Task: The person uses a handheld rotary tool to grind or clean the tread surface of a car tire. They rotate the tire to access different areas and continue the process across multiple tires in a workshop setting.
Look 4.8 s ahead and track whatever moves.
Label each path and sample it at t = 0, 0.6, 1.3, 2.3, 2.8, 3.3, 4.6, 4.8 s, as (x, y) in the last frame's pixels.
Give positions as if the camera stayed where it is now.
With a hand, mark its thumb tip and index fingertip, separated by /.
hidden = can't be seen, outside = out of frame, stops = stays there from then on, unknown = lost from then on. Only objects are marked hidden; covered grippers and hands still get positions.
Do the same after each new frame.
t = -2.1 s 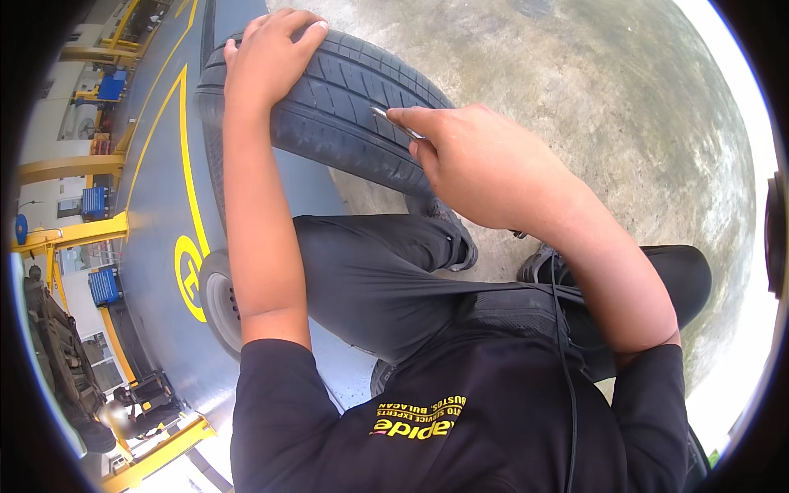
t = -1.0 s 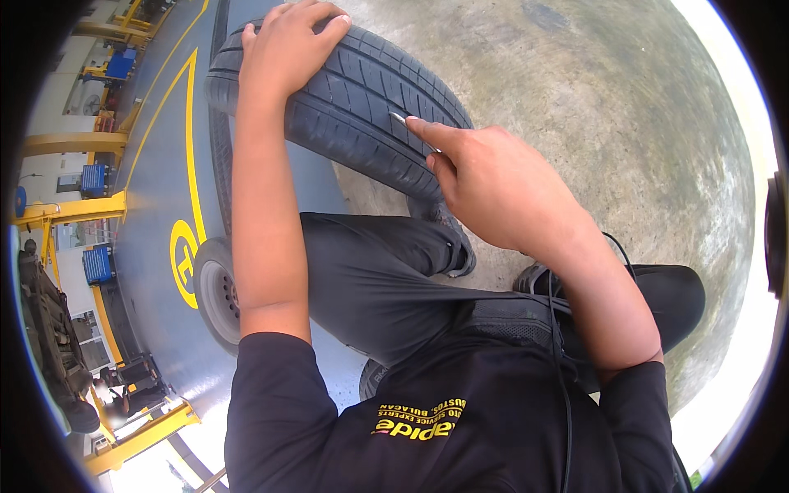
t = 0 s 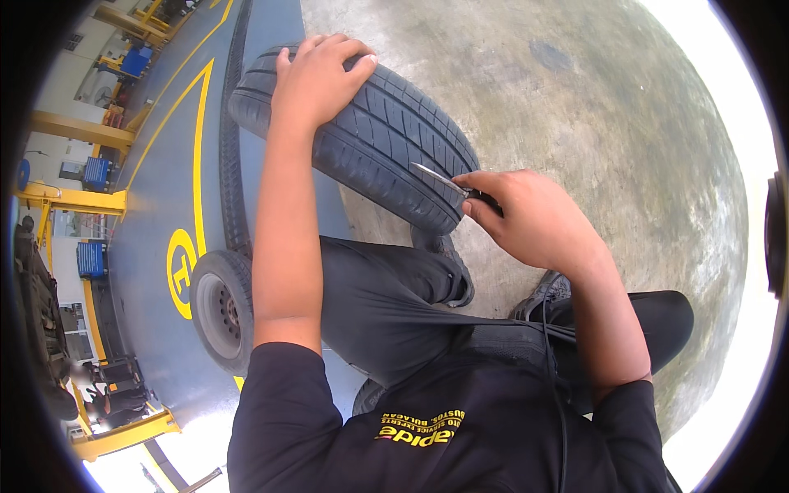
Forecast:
black car tire on steel rim: (360, 133) (361, 132) (357, 137) (360, 142) (360, 143) (370, 131) (384, 148) (393, 151)
black-handled metal pick tool: (461, 190) (475, 169) (473, 175) (477, 176) (481, 136) (490, 162) (501, 163) (511, 175)
left hand: (365, 59)/(361, 55) (361, 58)/(356, 53) (358, 58)/(352, 53) (364, 54)/(355, 55) (383, 56)/(365, 52) (387, 41)/(383, 26) (449, 90)/(425, 57) (464, 99)/(442, 64)
right hand: (474, 203)/(466, 186) (488, 180)/(478, 160) (484, 187)/(473, 166) (487, 189)/(475, 171) (478, 143)/(477, 117) (498, 172)/(484, 145) (514, 171)/(494, 156) (523, 184)/(508, 168)

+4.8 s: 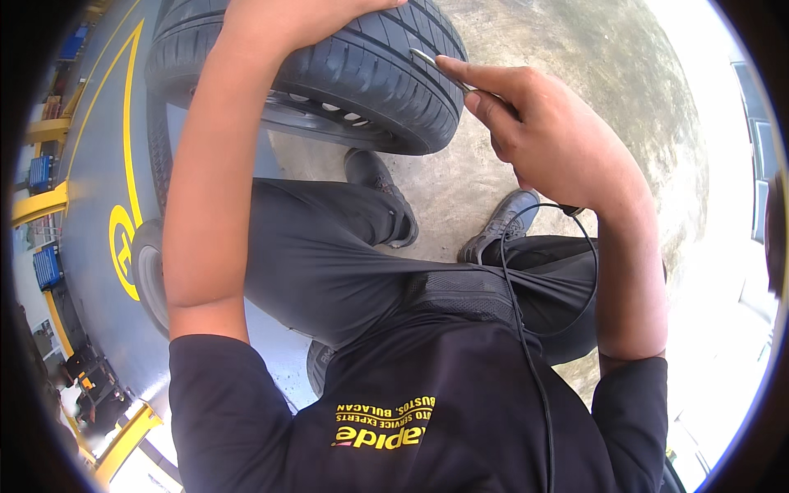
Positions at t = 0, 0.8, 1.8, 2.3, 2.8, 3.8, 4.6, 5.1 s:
black car tire on steel rim: (314, 64) (328, 42) (331, 45) (268, 53) (232, 57) (233, 69) (237, 77) (231, 68)
black-handled metal pick tool: (466, 88) (449, 76) (508, 139) (476, 120) (468, 126) (317, 77) (311, 83) (401, 149)
left hand: outside outside outside (143, 17)/(150, 7) (141, 26)/(130, 23) (138, 8)/(132, 7) stops
right hand: (484, 96)/(462, 80) (467, 88)/(441, 68) (518, 151)/(511, 132) (484, 130)/(483, 129) (472, 132)/(472, 131) (325, 86)/(306, 67) (325, 96)/(304, 73) (404, 157)/(394, 142)

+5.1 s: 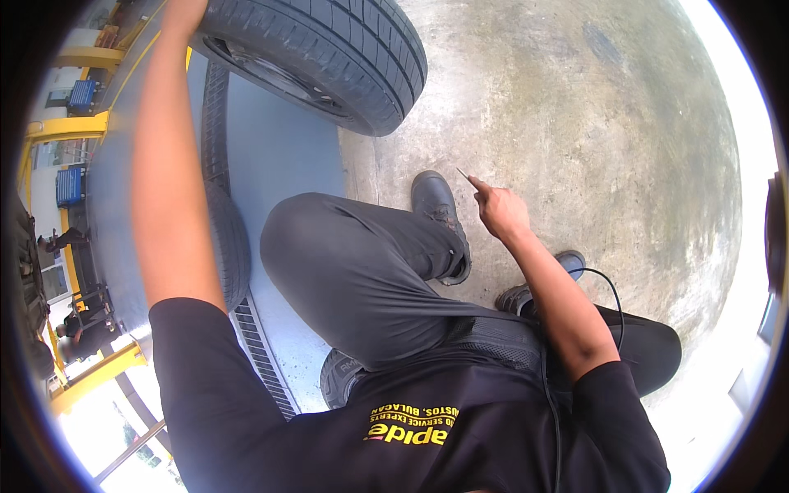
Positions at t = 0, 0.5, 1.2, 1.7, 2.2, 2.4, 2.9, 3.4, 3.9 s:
black car tire on steel rim: (318, 52) (313, 50) (307, 50) (301, 53) (299, 49) (298, 46) (291, 58) (280, 61) (279, 66)
black-handled metal pick tool: (476, 187) (406, 111) (395, 101) (381, 109) (438, 158) (393, 114) (376, 113) (387, 142) (361, 113)
left hand: outside outside outside outside outside outside outside (158, 7)/outside (157, 11)/(163, 2)
right hand: (477, 196)/(470, 177) (419, 129)/(402, 101) (414, 121)/(397, 94) (396, 131)/(379, 102) (450, 173)/(439, 151) (406, 135)/(391, 106) (391, 134)/(376, 109) (403, 161)/(388, 138) (390, 136)/(371, 115)

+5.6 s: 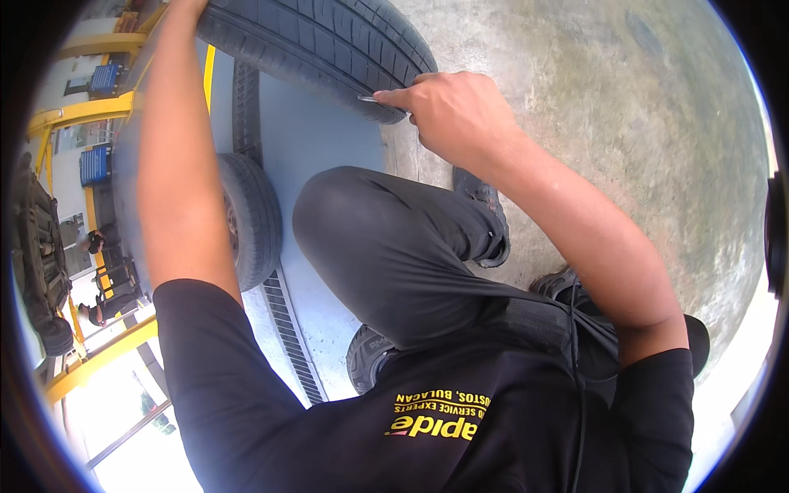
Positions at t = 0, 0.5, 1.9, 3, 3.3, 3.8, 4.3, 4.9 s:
black car tire on steel rim: (320, 44) (345, 28) (350, 36) (352, 41) (354, 44) (352, 41) (325, 36) (288, 61)
black-handled metal pick tool: (388, 104) (524, 42) (451, 99) (448, 93) (451, 91) (456, 77) (473, 82) (352, 89)
right hand: (417, 100)/(390, 90) (504, 24)/(521, 9) (462, 111)/(439, 88) (458, 105)/(434, 87) (462, 104)/(435, 86) (464, 85)/(444, 73) (478, 94)/(467, 77) (366, 95)/(348, 82)

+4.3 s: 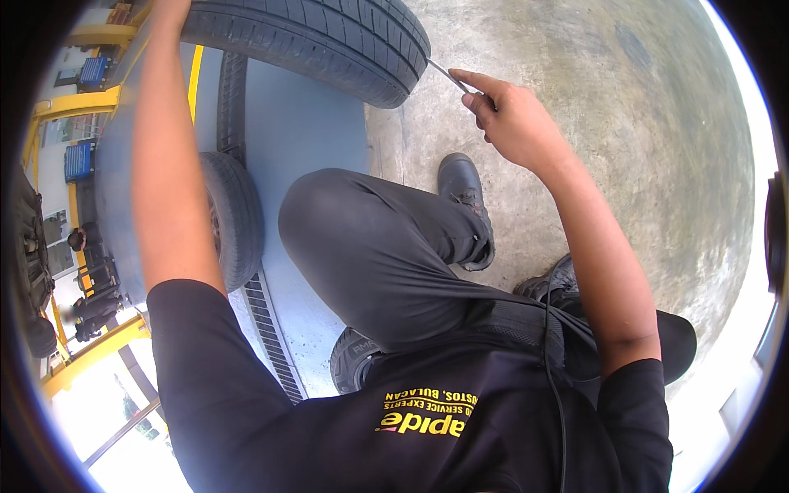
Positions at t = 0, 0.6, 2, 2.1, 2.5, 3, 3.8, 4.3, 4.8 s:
black car tire on steel rim: (316, 37) (277, 61) (321, 54) (325, 54) (315, 44) (317, 47) (314, 44) (305, 43) (305, 40)
black-handled metal pick tool: (464, 88) (343, 92) (389, 78) (400, 81) (387, 76) (392, 80) (403, 93) (380, 79) (422, 102)
right hand: (468, 100)/(457, 83) (356, 98)/(339, 84) (402, 94)/(385, 74) (414, 93)/(398, 76) (405, 91)/(387, 71) (404, 94)/(388, 71) (415, 105)/(400, 87) (395, 93)/(378, 72) (431, 109)/(420, 95)

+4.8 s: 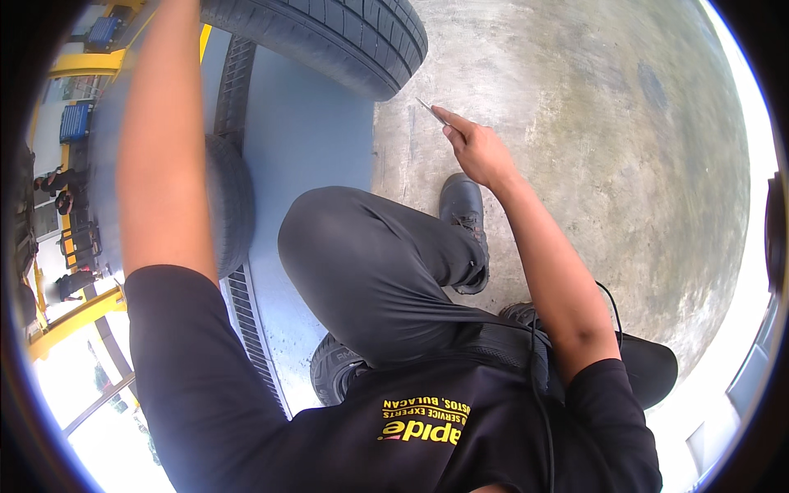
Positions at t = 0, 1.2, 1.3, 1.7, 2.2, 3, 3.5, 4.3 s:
black car tire on steel rim: (327, 32) (318, 28) (319, 25) (311, 23) (309, 24) (312, 27) (313, 33) (319, 37)
black-handled metal pick tool: (441, 120) (415, 109) (421, 113) (406, 112) (404, 110) (451, 122) (407, 90) (402, 95)
right hand: (449, 128)/(439, 111) (422, 116)/(410, 100) (427, 133)/(418, 123) (413, 120)/(403, 105) (409, 120)/(399, 104) (453, 128)/(444, 111) (406, 96)/(396, 79) (406, 105)/(398, 79)

